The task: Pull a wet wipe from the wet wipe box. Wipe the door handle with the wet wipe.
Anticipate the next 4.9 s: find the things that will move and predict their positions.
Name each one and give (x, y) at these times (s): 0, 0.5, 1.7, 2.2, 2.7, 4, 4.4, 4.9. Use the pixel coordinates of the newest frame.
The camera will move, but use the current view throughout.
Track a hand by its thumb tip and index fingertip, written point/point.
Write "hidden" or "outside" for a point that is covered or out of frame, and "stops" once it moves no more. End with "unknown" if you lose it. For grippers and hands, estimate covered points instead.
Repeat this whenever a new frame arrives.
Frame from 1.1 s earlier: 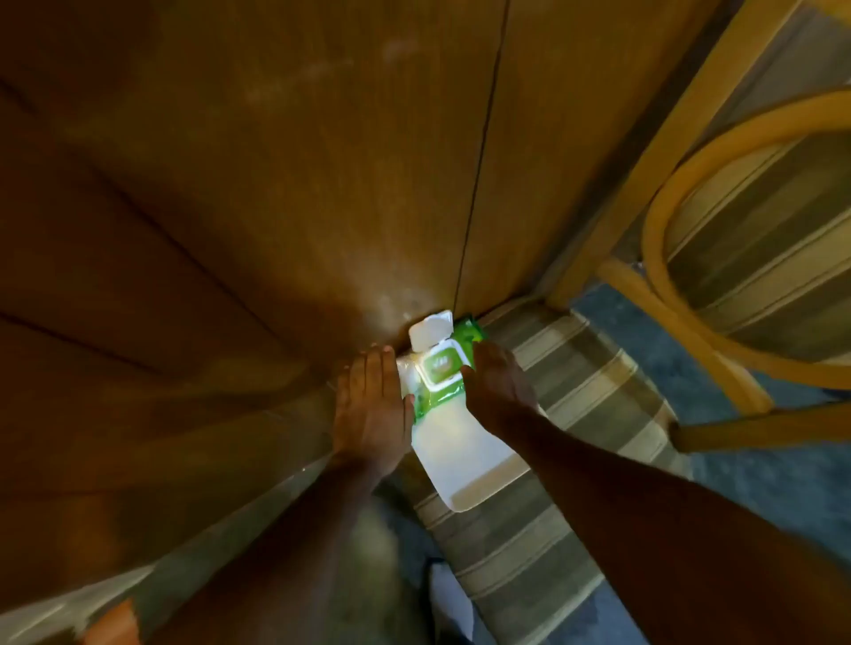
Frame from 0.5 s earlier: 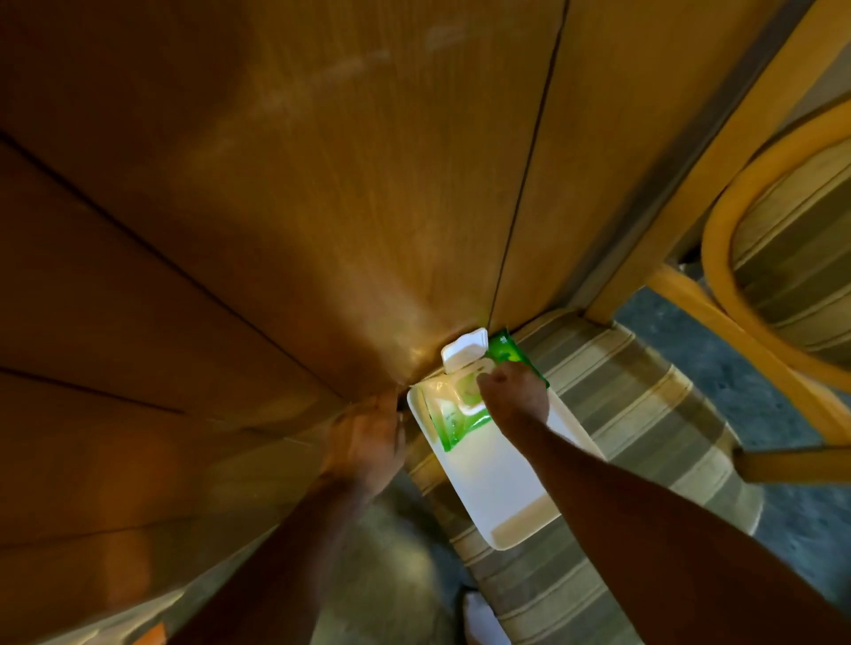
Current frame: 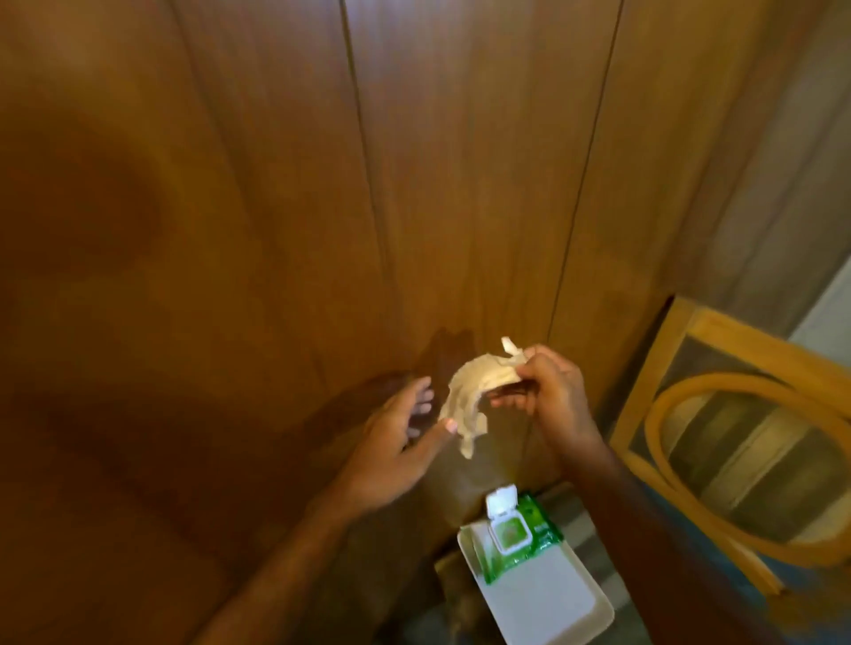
white wet wipe: (471, 387) (224, 367) outside outside hidden hidden hidden hidden
left hand: (451, 419)/(437, 376) (161, 340)/(181, 362) outside unknown
right hand: (514, 362)/(506, 369) (337, 228)/(269, 230) outside outside outside outside unknown

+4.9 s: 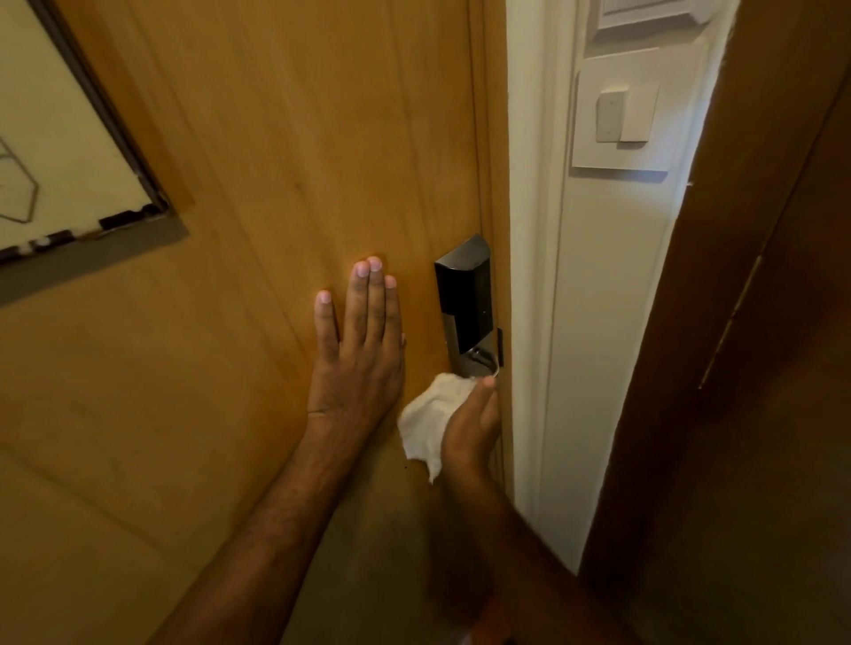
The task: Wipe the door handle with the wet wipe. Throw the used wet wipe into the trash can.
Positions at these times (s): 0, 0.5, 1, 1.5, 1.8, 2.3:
white wet wipe: (431, 419) (535, 429) outside hidden hidden hidden
left hand: (403, 328)/(385, 272) (418, 315)/(400, 257) (699, 295)/(686, 214) outside outside outside
right hand: (480, 374)/(459, 383) (550, 386)/(557, 385) outside unknown

